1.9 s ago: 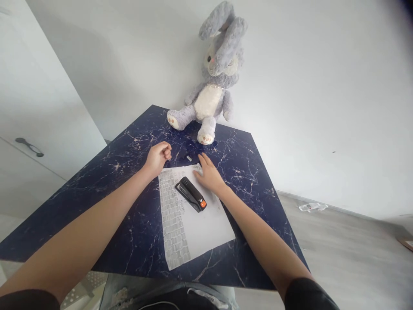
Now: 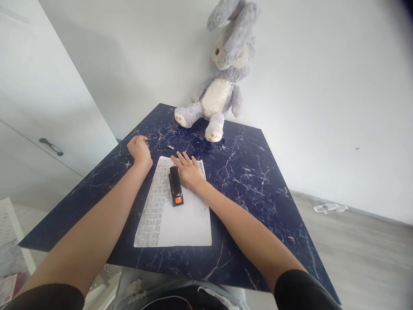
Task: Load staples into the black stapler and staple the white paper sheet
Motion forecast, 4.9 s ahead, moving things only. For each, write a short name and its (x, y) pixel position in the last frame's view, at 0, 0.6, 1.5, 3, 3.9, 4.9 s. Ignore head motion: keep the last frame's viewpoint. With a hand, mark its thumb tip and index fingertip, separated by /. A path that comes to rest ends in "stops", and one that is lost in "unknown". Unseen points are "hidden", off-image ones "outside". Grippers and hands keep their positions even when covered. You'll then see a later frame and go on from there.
black stapler with orange button: (176, 186) (176, 186) (214, 187) (224, 175) (225, 172) (225, 177)
white paper sheet with printed edge: (175, 205) (205, 218) stops
left hand: (140, 139)/(142, 139) (141, 138)/(143, 139) (196, 170)/(204, 175) (203, 157)/(207, 160) (208, 167)/(206, 164) (214, 192)/(214, 193)
right hand: (174, 166)/(171, 157) (189, 176)/(185, 164) (212, 197)/(211, 191) (227, 185)/(216, 177) (228, 182)/(217, 174) (221, 191)/(215, 190)

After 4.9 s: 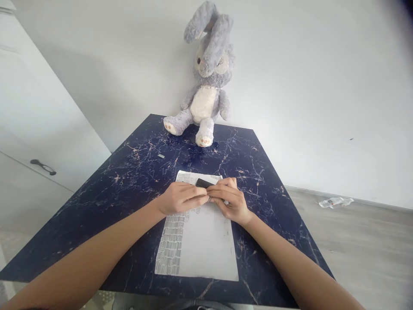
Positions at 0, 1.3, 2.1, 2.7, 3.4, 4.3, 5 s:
silver strip of staples: (161, 156) (174, 160) (187, 175) hidden hidden hidden hidden
left hand: (204, 200)/(206, 201) (177, 157)/(179, 154) (193, 178)/(190, 176) (191, 188)/(192, 186) (190, 190)/(192, 189) (192, 188)/(192, 185) (191, 177)/(188, 173)
right hand: (212, 198)/(206, 197) (205, 195)/(203, 182) (208, 194)/(206, 183) stops

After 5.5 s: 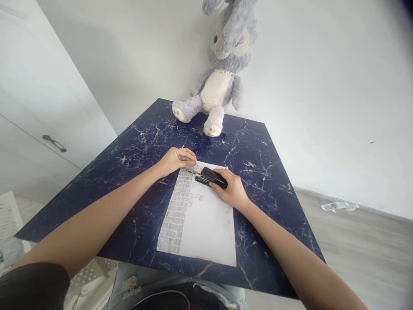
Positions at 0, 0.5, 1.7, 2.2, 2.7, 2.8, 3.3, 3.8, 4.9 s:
black stapler with orange button: (212, 178) (212, 178) (212, 178) (219, 178) (213, 186) (211, 187) (240, 167) (238, 173) (235, 179)
white paper sheet with printed edge: (199, 215) (199, 215) (199, 215) (199, 215) (199, 215) (199, 215) (191, 220) stops
left hand: (197, 166)/(197, 161) (198, 170)/(199, 164) (196, 176)/(197, 174) (195, 175)/(195, 173) (206, 190)/(206, 179) (205, 193)/(206, 181) (204, 185)/(205, 180) (210, 195)/(222, 185) (210, 196)/(224, 187)
right hand: (212, 183)/(212, 173) (212, 183)/(212, 173) (213, 183)/(212, 173) (217, 180)/(219, 173) (209, 189)/(210, 180) (207, 192)/(208, 183) (237, 167)/(240, 162) (234, 175)/(232, 167) (235, 179)/(229, 172)

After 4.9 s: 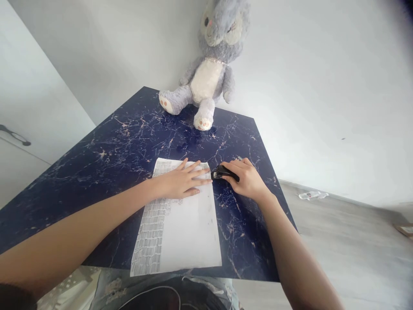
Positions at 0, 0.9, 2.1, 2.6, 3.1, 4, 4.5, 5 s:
black stapler with orange button: (225, 174) (220, 176) (223, 171) (219, 172) (218, 173) (222, 172) (232, 164) (209, 185)
white paper sheet with printed edge: (179, 217) (176, 216) (188, 214) stops
left hand: (200, 192)/(214, 182) (197, 196)/(212, 185) (203, 193)/(218, 184) (205, 195)/(219, 186) (208, 197)/(219, 186) (207, 197)/(218, 186) (203, 169)/(209, 165) (181, 144)/(184, 151)
right hand: (225, 174)/(219, 167) (218, 179)/(213, 183) (224, 164)/(219, 168) (220, 162)/(221, 174) (220, 163)/(220, 175) (228, 158)/(226, 168) (227, 167)/(236, 168) (215, 191)/(210, 184)

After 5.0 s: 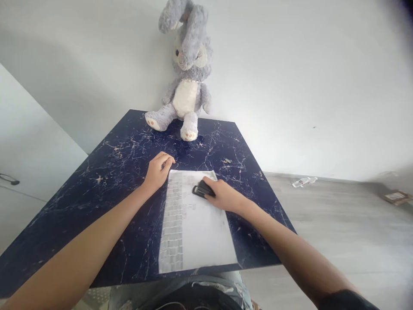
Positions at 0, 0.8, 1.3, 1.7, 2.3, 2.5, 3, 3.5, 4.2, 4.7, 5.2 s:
black stapler with orange button: (204, 190) (236, 194) (236, 194) (236, 194) (196, 185) (205, 184) (204, 186) (204, 186) (198, 174) (203, 173) (200, 184)
white paper sheet with printed edge: (195, 221) (221, 218) (158, 213) (142, 217) (142, 217) (192, 214) (190, 211) stops
left hand: (172, 158)/(176, 164) (142, 149)/(148, 152) (115, 150)/(119, 148) (113, 150)/(116, 149) (162, 156)/(167, 160) (185, 175)/(191, 171) (190, 178)/(197, 171) (176, 157)/(185, 159) (193, 171)/(193, 169) (192, 169)/(191, 167) (189, 176)/(192, 168)
right hand: (209, 195)/(204, 189) (217, 175)/(216, 162) (158, 167)/(161, 153) (157, 158)/(146, 162) (201, 193)/(192, 183) (208, 190)/(202, 179) (215, 187)/(202, 175) (218, 188)/(204, 173) (207, 183)/(195, 179) (215, 177)/(201, 171) (203, 189)/(201, 184)

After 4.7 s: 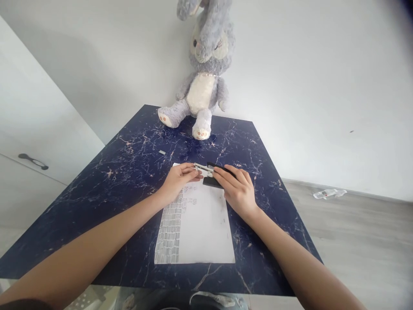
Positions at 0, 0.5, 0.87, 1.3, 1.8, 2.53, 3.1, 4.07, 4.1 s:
black stapler with orange button: (213, 175) (209, 187) (216, 190) (212, 189) stops
silver strip of staples: hidden hidden (210, 191) (237, 163) (242, 167) stops
left hand: (201, 171)/(200, 168) (197, 179)/(201, 170) (202, 195)/(208, 198) (165, 149)/(170, 147) (168, 153)/(168, 153) (184, 169)/(193, 162) (191, 179)/(194, 175) (192, 187)/(196, 181) (191, 187)/(196, 181)
right hand: (226, 181)/(211, 173) (211, 193)/(210, 187) (213, 196)/(212, 184) (242, 165)/(240, 165) (247, 162)/(248, 160) (247, 167)/(243, 166) stops

